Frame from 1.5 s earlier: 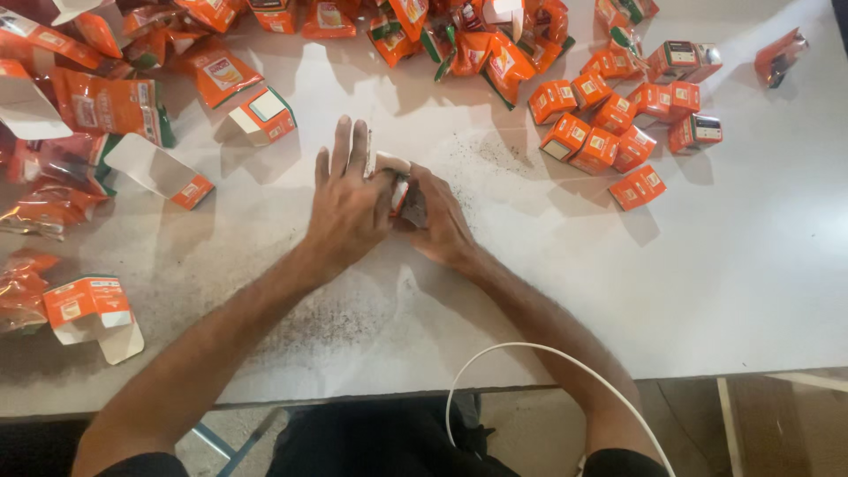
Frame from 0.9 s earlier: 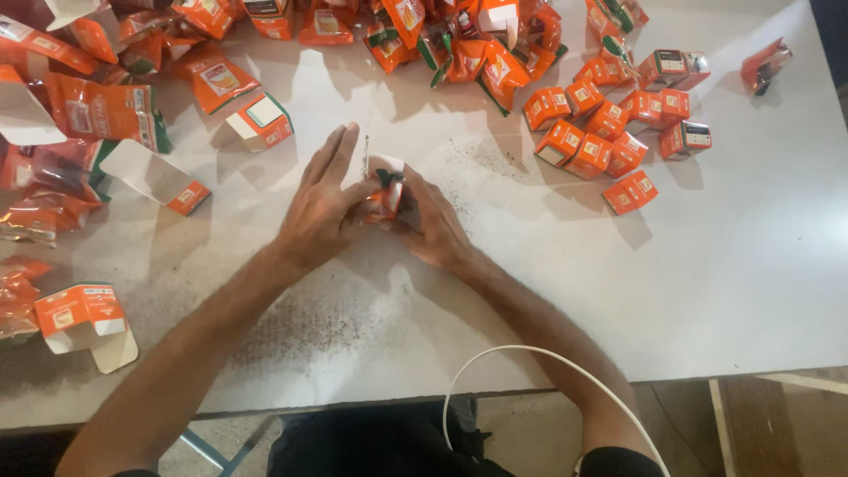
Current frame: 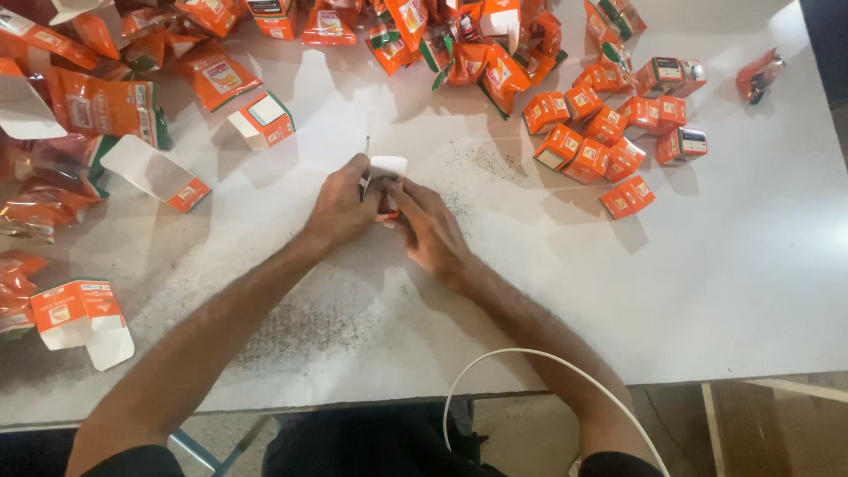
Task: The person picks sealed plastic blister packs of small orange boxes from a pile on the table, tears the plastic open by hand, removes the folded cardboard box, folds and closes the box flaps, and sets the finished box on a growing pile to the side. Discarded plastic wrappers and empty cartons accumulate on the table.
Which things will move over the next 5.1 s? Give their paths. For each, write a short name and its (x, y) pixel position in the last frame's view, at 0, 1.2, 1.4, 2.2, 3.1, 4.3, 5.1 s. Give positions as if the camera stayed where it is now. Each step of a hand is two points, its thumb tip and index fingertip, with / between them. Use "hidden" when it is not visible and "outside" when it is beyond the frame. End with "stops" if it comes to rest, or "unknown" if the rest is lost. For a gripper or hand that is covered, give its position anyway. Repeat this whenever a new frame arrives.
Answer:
small orange carton: (386, 193) (402, 235) (396, 235) (527, 150) stops
small orange carton: (261, 121) (261, 121) (261, 121) (301, 143) (391, 216) (405, 213) (410, 208)
orange plastic packet: (217, 77) (217, 77) (217, 77) (217, 77) (291, 167) (389, 212) (408, 215)
orange plastic packet: hidden hidden hidden hidden (263, 130) (239, 139) (239, 139)
left hand: (380, 181)/(377, 176) (373, 246)/(375, 235) (374, 240)/(376, 231) (309, 173)/(295, 128) (305, 179)/(292, 163) (414, 237)/(388, 212) (402, 214)/(390, 191)
right hand: (397, 225)/(390, 184) (387, 251)/(404, 209) (385, 250)/(400, 210) (389, 225)/(412, 175) (385, 246)/(394, 212) (414, 239)/(403, 206) (413, 239)/(409, 196)

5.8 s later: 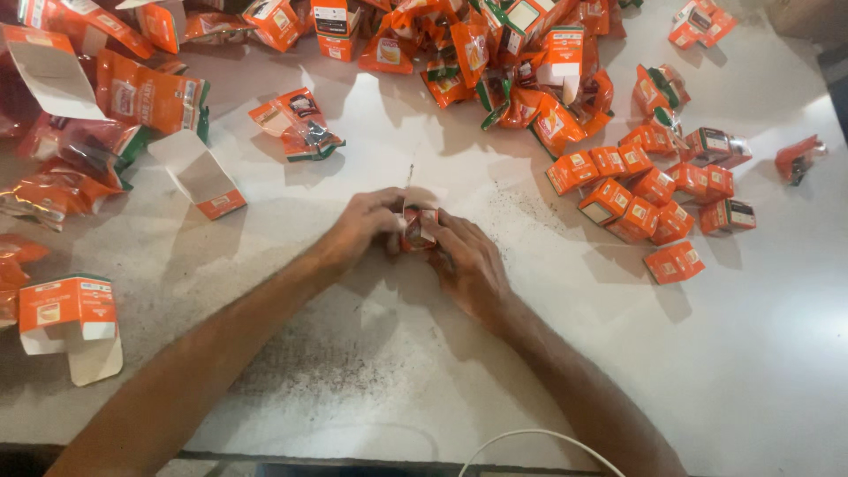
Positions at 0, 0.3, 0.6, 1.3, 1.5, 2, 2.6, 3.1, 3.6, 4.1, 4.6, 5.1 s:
small orange carton: (419, 225) (418, 227) (429, 230) (471, 199) (545, 161) stops
small orange carton: (205, 180) (205, 180) (205, 180) (205, 180) (222, 161) (431, 229) (442, 245) (421, 224) (417, 223) (410, 230) (419, 230) (425, 231)
orange plastic packet: (297, 126) (297, 126) (297, 126) (297, 126) (297, 126) (304, 113) (429, 221) (418, 227) (415, 229) hidden hidden hidden
left hand: (403, 224)/(427, 215) (415, 217)/(418, 214) (412, 250)/(426, 227) (391, 199)/(382, 169) (243, 120)/(218, 93) (321, 145)/(357, 107) (412, 248)/(404, 248) (411, 228)/(412, 212) (409, 217)/(403, 210) (404, 219)/(407, 218) (409, 243)/(420, 230) (411, 239)/(413, 233)
right hand: (431, 257)/(425, 217) (427, 253)/(427, 223) (433, 249)/(458, 214) (449, 216)/(473, 181) (442, 224)/(481, 177) (411, 247)/(437, 198) (407, 256)/(419, 222) (418, 255)/(422, 208) (412, 255)/(438, 204) (412, 253)/(414, 217) (420, 249)/(443, 222) (416, 251)/(435, 211)

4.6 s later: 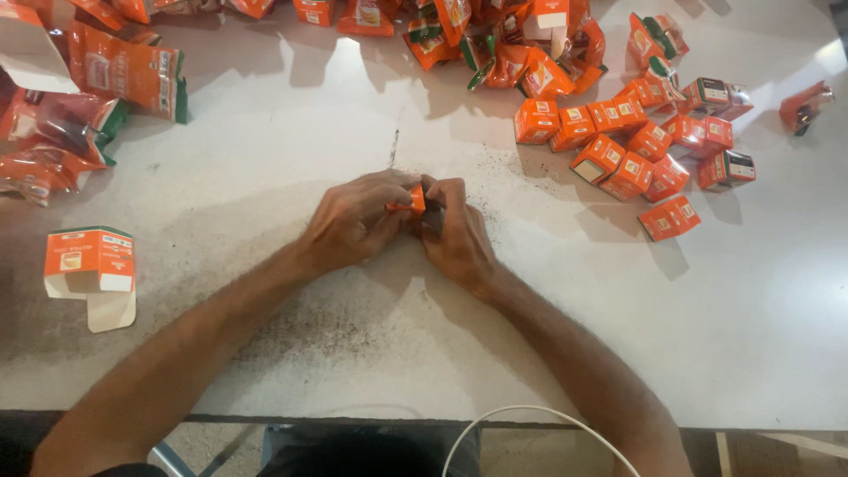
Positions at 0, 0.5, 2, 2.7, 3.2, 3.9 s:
small orange carton: (412, 201) (418, 202) (506, 113) stops
small orange carton: (90, 264) (90, 264) (382, 223) (434, 215) (431, 204) (414, 207)
orange plastic packet: (42, 174) (42, 174) outside (414, 209) (412, 200) (410, 208)
left hand: (401, 215)/(411, 200) (403, 211)/(404, 204) (103, 171)/(33, 133) (405, 233)/(415, 200) (426, 222)/(422, 199) (407, 200)/(386, 164)
right hand: (415, 222)/(436, 192) (411, 224)/(427, 180) (392, 248)/(401, 211) (414, 236)/(420, 200) (412, 233)/(424, 183) (409, 239)/(425, 189)

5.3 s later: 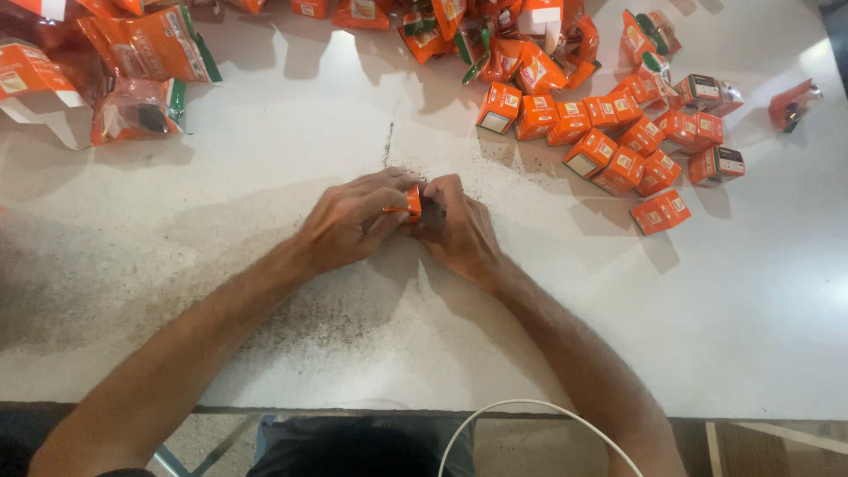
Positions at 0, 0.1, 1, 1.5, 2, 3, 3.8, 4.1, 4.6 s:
small orange carton: (417, 205) (420, 206) (596, 146) (621, 117) stops
small orange carton: hidden hidden hidden hidden hidden hidden (548, 36) (548, 36) (571, 50)
orange plastic packet: hidden hidden (540, 89) (540, 89) (512, 75) (458, 96) (435, 105) stops
orange plastic packet: hidden hidden hidden hidden (489, 43) (441, 56) (418, 63) stops
cluster of closed orange boxes: (643, 150) (643, 150) (699, 172) (705, 179) (708, 171) stops
open orange carton: (543, 12) (543, 12) (543, 12) (543, 12) outside outside outside stops
left hand: (402, 215)/(405, 203) (407, 237)/(402, 218) (374, 195)/(365, 158) (395, 211)/(386, 184) (389, 216)/(385, 187) (414, 191)/(386, 114) (414, 170)/(399, 123) (415, 173)/(402, 138) (412, 175)/(406, 137)
right hand: (406, 227)/(432, 189) (407, 227)/(431, 184) (575, 152)/(624, 112) (556, 139)/(591, 91) (498, 77)/(567, 1) (461, 115)/(484, 25) (453, 70)/(508, 3) (466, 80)/(503, 5) (512, 80)/(545, 19)

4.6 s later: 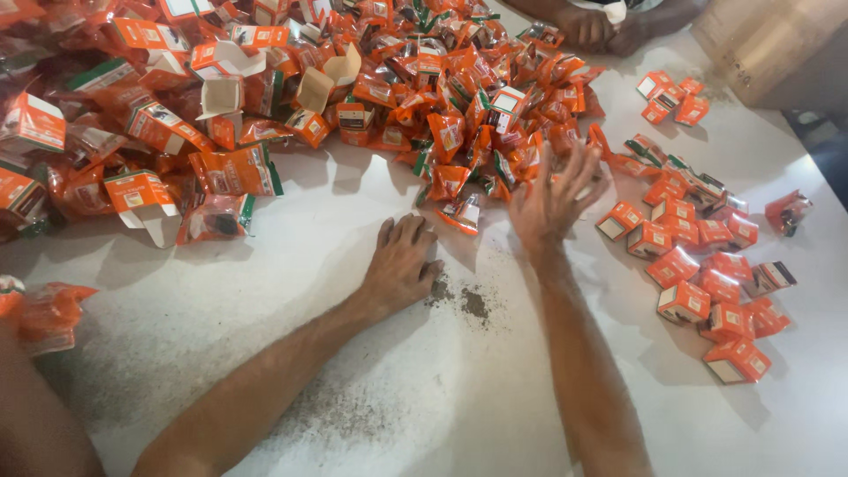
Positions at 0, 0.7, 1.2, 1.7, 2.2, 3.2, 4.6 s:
small orange carton: (567, 179) (560, 244) (502, 293) (470, 329) (466, 334) (464, 335) (446, 341)
orange plastic packet: (461, 213) (464, 231) (436, 269) (425, 332) (455, 337) (463, 346) hidden
left hand: (438, 269)/(432, 236) (466, 239)/(491, 199) (435, 293)/(434, 262) (367, 395)/(412, 317) (450, 361)/(453, 317) (450, 346)/(457, 331) (437, 351)/(447, 324)
right hand: (524, 190)/(548, 146) (527, 249)/(556, 221) (527, 299)/(494, 278) (447, 360)/(453, 318) (440, 364)/(449, 307) (444, 372)/(458, 312) (442, 366)/(454, 336)

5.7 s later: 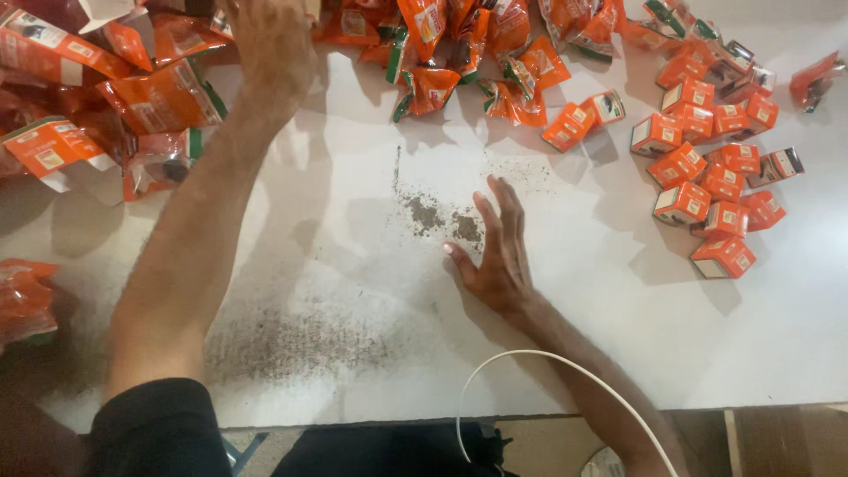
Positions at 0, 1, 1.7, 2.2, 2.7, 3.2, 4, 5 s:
orange carton with black panel: (307, 13) (451, 225) (462, 247) (448, 240) (452, 254) (455, 246) (442, 237) (447, 247)
orange plastic packet: (427, 91) (462, 167) (370, 211) (430, 287) (446, 260) (443, 236) hidden hidden
left hand: (309, 42)/(306, 6) (466, 183)/(456, 155) (372, 219)/(370, 185) (428, 298)/(432, 289) (442, 255)/(438, 238) (448, 238)/(439, 212) (442, 236)/(432, 217) (437, 257)/(440, 240)
right hand: (449, 243)/(481, 192) (429, 240)/(463, 180) (441, 265)/(453, 210) (436, 258)/(449, 218) (437, 262)/(446, 220) (439, 266)/(450, 222) (442, 261)/(458, 224) (444, 259)/(471, 228)

